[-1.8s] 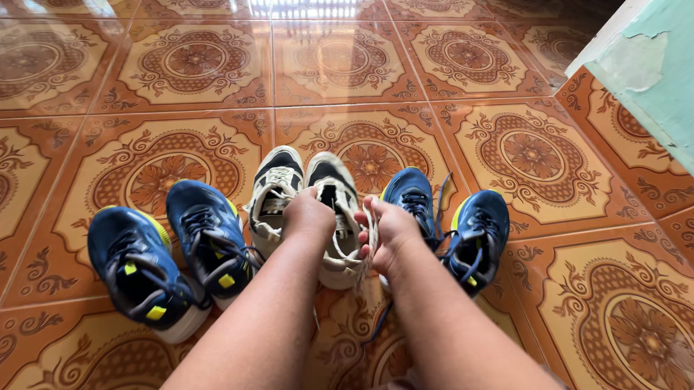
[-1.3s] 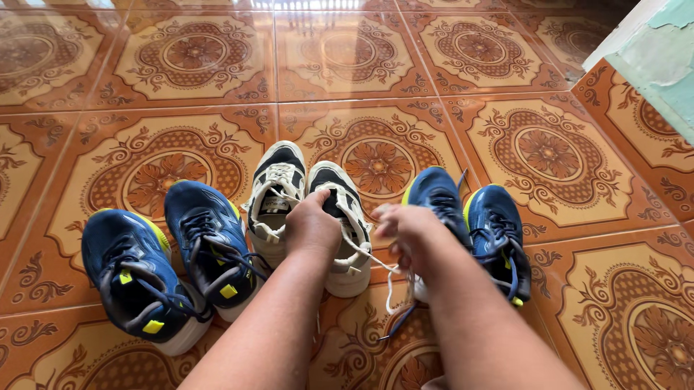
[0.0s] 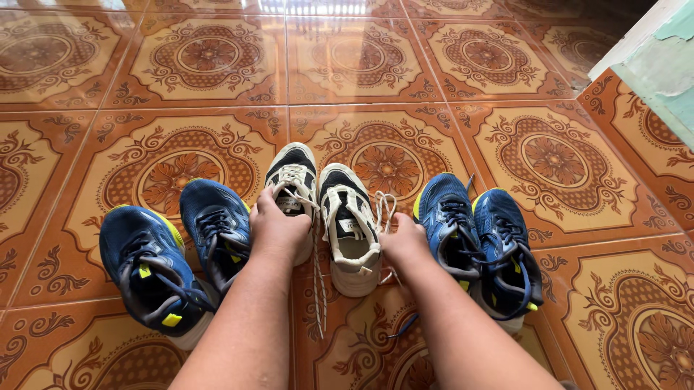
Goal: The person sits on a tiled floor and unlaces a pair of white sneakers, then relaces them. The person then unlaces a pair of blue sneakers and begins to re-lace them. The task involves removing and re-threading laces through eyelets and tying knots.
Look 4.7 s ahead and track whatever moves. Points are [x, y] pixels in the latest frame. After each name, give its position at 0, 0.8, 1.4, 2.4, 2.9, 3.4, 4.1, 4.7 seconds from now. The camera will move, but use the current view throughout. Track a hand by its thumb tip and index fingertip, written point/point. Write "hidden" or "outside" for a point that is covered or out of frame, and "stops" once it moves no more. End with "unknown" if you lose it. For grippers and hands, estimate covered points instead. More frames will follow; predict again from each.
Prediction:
white and black sneaker: [291, 195] [294, 207] [315, 251] [359, 344] [363, 333] stops
white shoelace: [297, 190] [297, 190] [327, 236] [363, 324] [374, 329] [366, 310] [388, 308] [455, 258]
white shoelace: [380, 222] [388, 383] stops
left hand: [304, 217]/[265, 184] [275, 215]/[271, 190] [274, 281]/[271, 218] [318, 363]/[314, 314] [336, 357]/[324, 316] [324, 352]/[323, 310] [324, 344]/[328, 306] [325, 343]/[325, 307]
right hand: [380, 235]/[399, 213] [364, 228]/[364, 199] [354, 270]/[359, 217] outside/[387, 311] [371, 360]/[373, 339] [384, 318]/[374, 315] [466, 291]/[426, 246] [480, 238]/[467, 229]

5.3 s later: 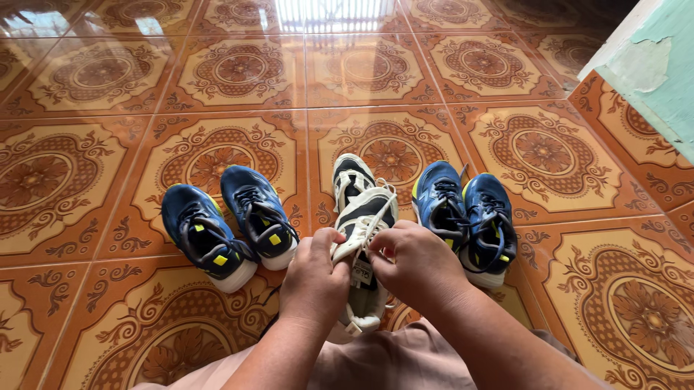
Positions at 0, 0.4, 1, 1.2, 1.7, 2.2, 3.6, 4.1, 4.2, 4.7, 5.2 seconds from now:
white and black sneaker: [363, 255] [363, 252] [359, 251] [367, 251] [371, 255] [373, 258] [373, 259] [375, 260] [376, 261] [378, 267] [379, 269]
white shoelace: [374, 227] [382, 229] [400, 227] [386, 229] [375, 240] [377, 240] [380, 242] [381, 242] [384, 239] [385, 251] [388, 245]
left hand: [341, 262]/[338, 237] [331, 258]/[332, 238] [336, 252]/[331, 234] [341, 258]/[338, 237] [348, 264]/[346, 239] [350, 264]/[347, 241] [348, 266]/[346, 243] [353, 270]/[352, 245] [355, 268]/[355, 244] stops
right hand: [370, 255]/[374, 252] [415, 215]/[407, 222] [458, 184]/[452, 194] [429, 219]/[449, 215] [376, 237]/[394, 245] [374, 244]/[379, 243] [383, 247]/[383, 249] [382, 247]/[390, 243] [389, 237]/[394, 237] [385, 256]/[380, 249] [384, 243]/[373, 229]

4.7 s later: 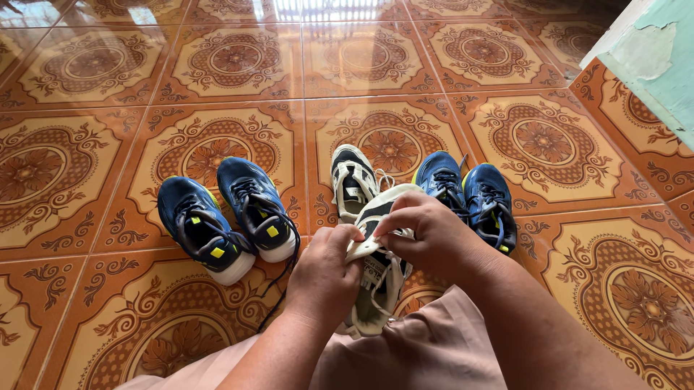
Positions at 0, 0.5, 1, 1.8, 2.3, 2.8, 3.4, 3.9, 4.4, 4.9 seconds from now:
white and black sneaker: [377, 257] [378, 258] [383, 254] [383, 252] [388, 255] [373, 246] [369, 242] [366, 245] [375, 254] [384, 259]
white shoelace: [384, 241] [388, 234] [403, 232] [398, 224] [399, 214] [379, 224] [404, 213] [392, 228] [390, 233] [399, 244]
left hand: [355, 259]/[357, 238] [354, 258]/[357, 236] [356, 257]/[358, 236] [355, 258]/[357, 236] [367, 255]/[365, 236] [355, 244]/[349, 230] [344, 246]/[342, 228] [341, 247]/[339, 229] [352, 255]/[352, 233] [354, 253]/[358, 235]
right hand: [384, 245]/[379, 238] [383, 232]/[372, 219] [421, 195]/[422, 161] [425, 201]/[403, 183] [430, 179]/[423, 180] [384, 244]/[386, 235] [477, 168]/[455, 178] [446, 178]/[445, 194] [380, 239]/[379, 226] [404, 233]/[399, 240]

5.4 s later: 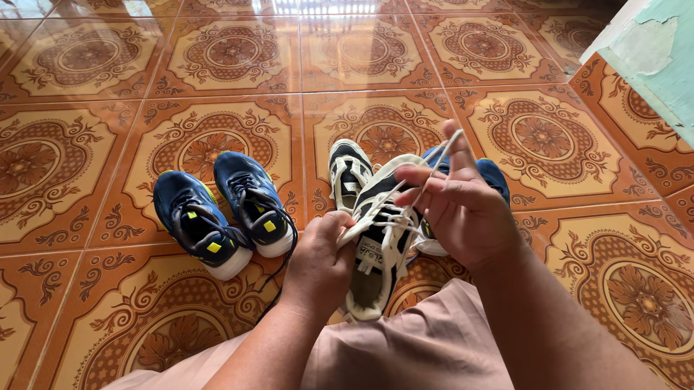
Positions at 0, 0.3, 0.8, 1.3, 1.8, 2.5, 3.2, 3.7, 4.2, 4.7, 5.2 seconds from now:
white and black sneaker: [378, 236] [378, 244] [376, 257] [379, 249] [376, 241] [374, 243] [369, 250] [371, 257] [375, 258] [380, 262] [381, 249]
white shoelace: [410, 195] [417, 195] [389, 225] [403, 230] [392, 229] [446, 193] [397, 232] [391, 235] [401, 247] [404, 255] [401, 203]
left hand: [350, 240]/[351, 222] [350, 244]/[350, 228] [349, 252]/[356, 230] [350, 250]/[353, 230] [345, 246]/[349, 227] [341, 245]/[344, 229] [347, 244]/[339, 233] [355, 244]/[349, 222] [358, 245]/[354, 227] [365, 254]/[365, 235] [357, 247]/[356, 225]
right hand: [439, 183]/[438, 124] [426, 181]/[439, 133] [385, 228]/[376, 220] [406, 204]/[414, 187] [391, 233]/[385, 231] [514, 147]/[514, 118] [378, 219]/[382, 210] [378, 230]/[381, 225] [398, 227]/[395, 232] [390, 243]/[399, 244] [448, 182]/[423, 152]

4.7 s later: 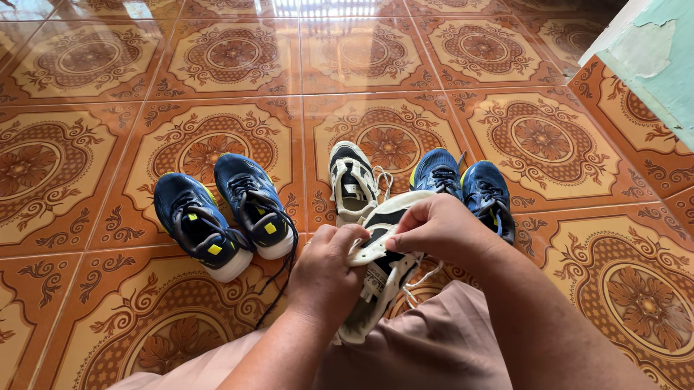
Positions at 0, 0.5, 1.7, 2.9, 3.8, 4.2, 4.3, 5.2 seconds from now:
white and black sneaker: [380, 263] [380, 250] [375, 247] [365, 253] [373, 250] [363, 242] [363, 242] [366, 255]
white shoelace: [403, 257] [401, 205] [408, 219] [387, 243] [401, 227] [431, 181] [432, 187] [383, 228]
left hand: [365, 255]/[364, 236] [357, 248]/[356, 226] [359, 238]/[346, 224] [346, 239]/[339, 230] [346, 241]/[344, 226] [335, 233]/[330, 223] [336, 231]/[331, 222] [346, 245]/[345, 221]
right hand: [390, 245]/[399, 246] [448, 183]/[422, 154] [423, 176]/[418, 181] [389, 236]/[390, 230] [425, 202]/[415, 213] [540, 173]/[502, 121] [521, 168]/[492, 116] [381, 224]/[386, 222]

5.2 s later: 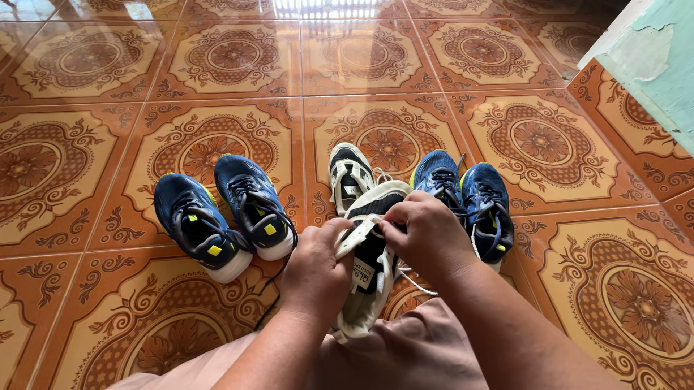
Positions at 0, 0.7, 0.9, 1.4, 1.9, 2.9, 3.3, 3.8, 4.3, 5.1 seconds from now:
white and black sneaker: [368, 256] [372, 254] [372, 252] [371, 258] [372, 249] [375, 249] [374, 251] [366, 240] [362, 241] [368, 245]
white shoelace: [385, 230] [426, 209] [454, 198] [386, 212] [420, 187] [404, 210] [454, 204] [396, 221] [440, 212] [468, 197]
left hand: [348, 246]/[347, 222] [335, 254]/[353, 222] [334, 253]/[352, 218] [346, 251]/[357, 224] [343, 243]/[351, 216] [350, 246]/[355, 216] [347, 248]/[352, 218] [341, 236]/[343, 211] [337, 231]/[339, 211] [343, 236]/[342, 216]
right hand: [383, 225]/[388, 224] [490, 161]/[472, 166] [581, 121]/[560, 137] [384, 221]/[385, 213] [484, 165]/[472, 166] [430, 174]/[422, 183] [504, 140]/[496, 140] [393, 220]/[398, 218] [568, 135]/[551, 149] [509, 132]/[496, 148]

